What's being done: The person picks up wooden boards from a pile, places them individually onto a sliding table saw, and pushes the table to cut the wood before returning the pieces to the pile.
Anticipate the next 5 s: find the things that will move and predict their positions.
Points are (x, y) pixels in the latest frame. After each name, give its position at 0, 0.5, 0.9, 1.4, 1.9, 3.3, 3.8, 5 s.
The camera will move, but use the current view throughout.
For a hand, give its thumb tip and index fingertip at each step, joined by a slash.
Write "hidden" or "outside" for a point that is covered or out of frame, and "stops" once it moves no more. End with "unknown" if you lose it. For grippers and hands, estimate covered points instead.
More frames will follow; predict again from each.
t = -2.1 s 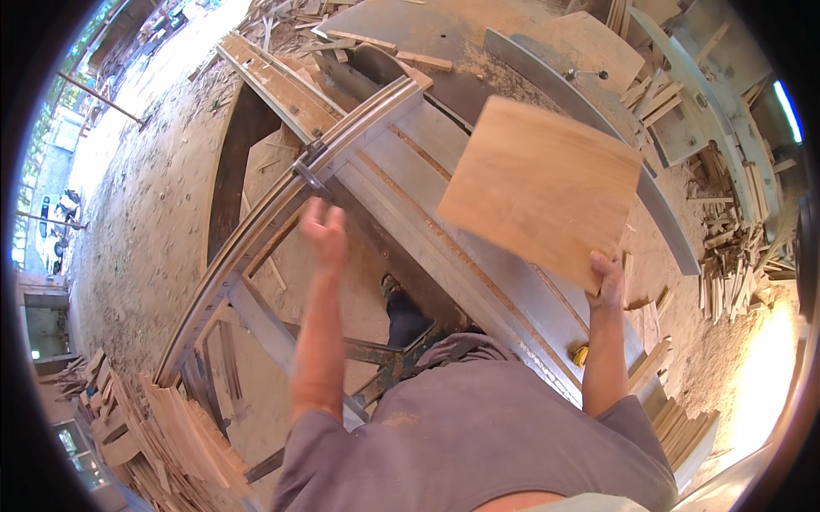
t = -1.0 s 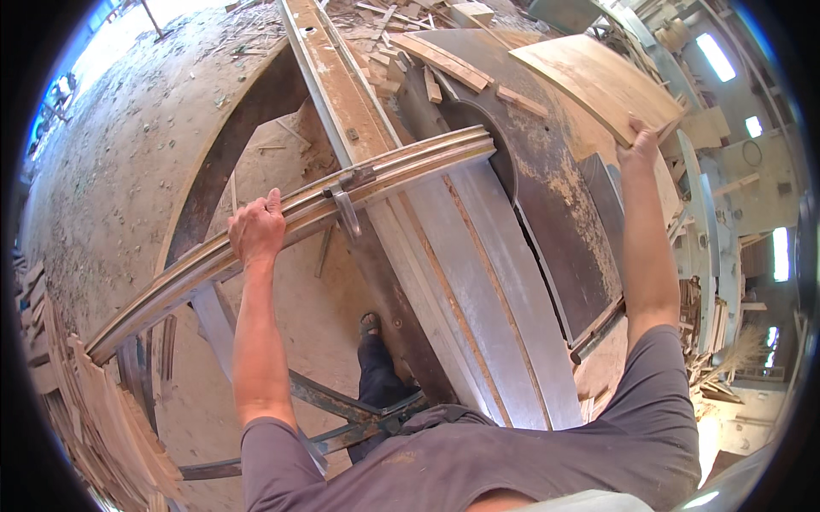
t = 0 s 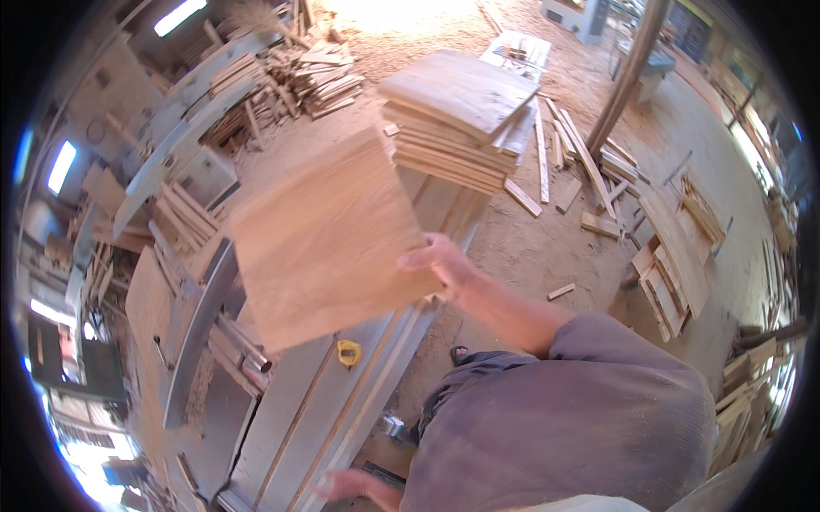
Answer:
square wooden board: (331, 241) (448, 85) (448, 85) (448, 85) (448, 85) hidden hidden hidden
glued wooden panel with uneven ends: hidden hidden hidden hidden hidden (694, 191) (694, 191) (694, 170)
left hand: (322, 475)/(309, 483) (455, 282)/(444, 260) (478, 143)/(439, 118) (485, 127)/(450, 111) (479, 323)/(462, 327) (622, 147)/(615, 160) (681, 115)/(689, 136) (678, 169)/(676, 169)
right hand: (404, 258)/(394, 242) (503, 132)/(507, 127) (540, 230)/(538, 226) (587, 338)/(584, 334) (599, 375)/(598, 376) (671, 264)/(662, 276) (696, 191)/(688, 203) (694, 184)/(689, 191)

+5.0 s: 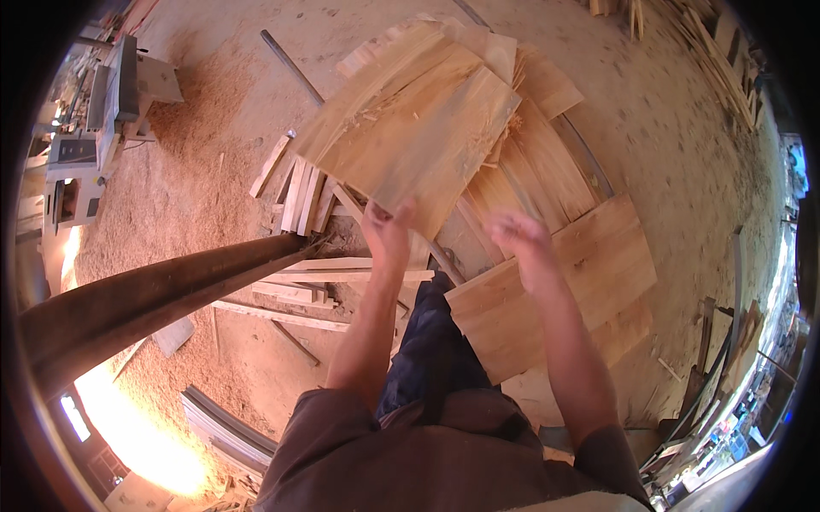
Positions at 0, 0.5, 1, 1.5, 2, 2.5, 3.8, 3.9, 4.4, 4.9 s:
glued wooden panel with uneven ends: (407, 128) (552, 274) (562, 328) (568, 347) (605, 404) (639, 447) (615, 502) (614, 505) (621, 504) (621, 504)
left hand: (409, 201)/(402, 197) (488, 336)/(492, 333) (478, 346)/(483, 313) (514, 332)/(515, 323) (556, 426)/(572, 404) (615, 460)/(632, 442) (621, 480)/(619, 478) (628, 470)/(627, 468) (628, 467)/(627, 461) (630, 475)/(632, 468)
right hand: (501, 222)/(494, 210) (595, 294)/(586, 275) (571, 365)/(568, 341) (567, 398)/(571, 370) (593, 439)/(602, 412) (588, 499)/(603, 481) (599, 503)/(603, 506) (603, 496)/(608, 500) (610, 495)/(613, 498) (609, 495)/(616, 499)

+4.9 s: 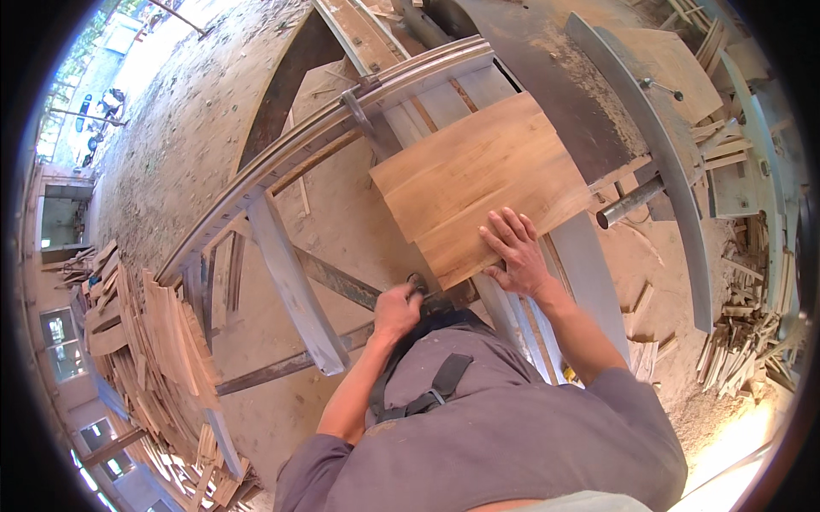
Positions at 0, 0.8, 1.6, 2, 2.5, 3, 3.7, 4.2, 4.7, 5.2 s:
glued wooden panel with uneven ends: (480, 186) (460, 153) (466, 151) (468, 143) (457, 122) (429, 85) (397, 61) (391, 68) (409, 111) (445, 169)
metal sliding saw table with crosscut fence: (464, 147) (468, 148) (468, 148) (468, 148) (454, 128) (437, 99) (415, 72) (404, 69) (414, 105) (458, 137)
left hand: (417, 289)/(406, 282) (354, 112)/(349, 124) (380, 179)/(376, 173) (346, 169)/(342, 169) (310, 105)/(306, 111) (300, 75)/(299, 83) (297, 48)/(295, 58) (293, 49)/(293, 60) (303, 86)/(291, 81) (410, 229)/(406, 228)
right hand: (489, 273)/(483, 231) (465, 235)/(459, 192) (471, 184)/(475, 155) (468, 180)/(473, 151) (455, 157)/(460, 129) (429, 113)/(436, 87) (407, 78)/(414, 57) (411, 83)/(414, 59) (436, 129)/(439, 102) (447, 163)/(446, 139)

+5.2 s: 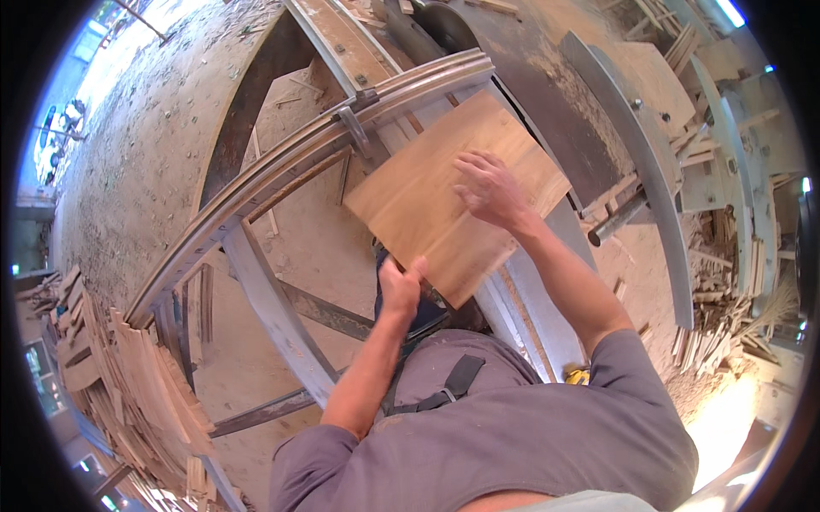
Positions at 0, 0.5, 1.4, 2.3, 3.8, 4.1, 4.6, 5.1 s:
glued wooden panel with uneven ends: (457, 195) (486, 173) (506, 188) (472, 164) (464, 144) (461, 145) (461, 151) (454, 147)
metal sliding saw table with crosscut fence: (455, 160) (455, 160) (455, 160) (455, 160) (467, 135) (464, 135) (462, 143) (457, 141)
left hand: (423, 256)/(416, 254) (373, 224)/(354, 199) (409, 163)/(394, 157) (340, 173)/(328, 168) (298, 108)/(294, 122) (295, 109)/(291, 123) (286, 110)/(282, 120) (287, 107)/(279, 116)
right hand: (460, 189)/(459, 164) (554, 113)/(561, 110) (580, 204)/(572, 203) (530, 187)/(527, 198) (457, 191)/(464, 158) (454, 191)/(462, 158) stops

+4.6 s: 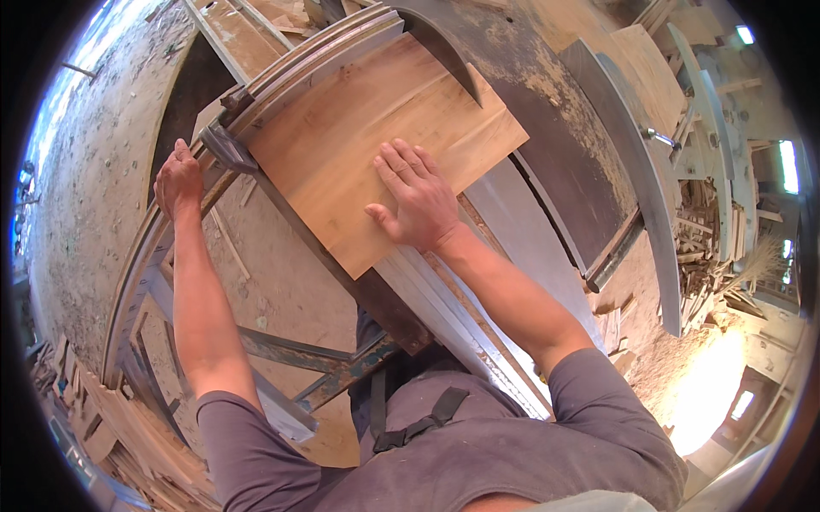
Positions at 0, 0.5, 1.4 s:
left hand: (179, 140)/(183, 150) (180, 137)/(180, 146) (211, 140)/(201, 141)
right hand: (376, 208)/(382, 161) (373, 200)/(379, 154) (390, 196)/(391, 154)

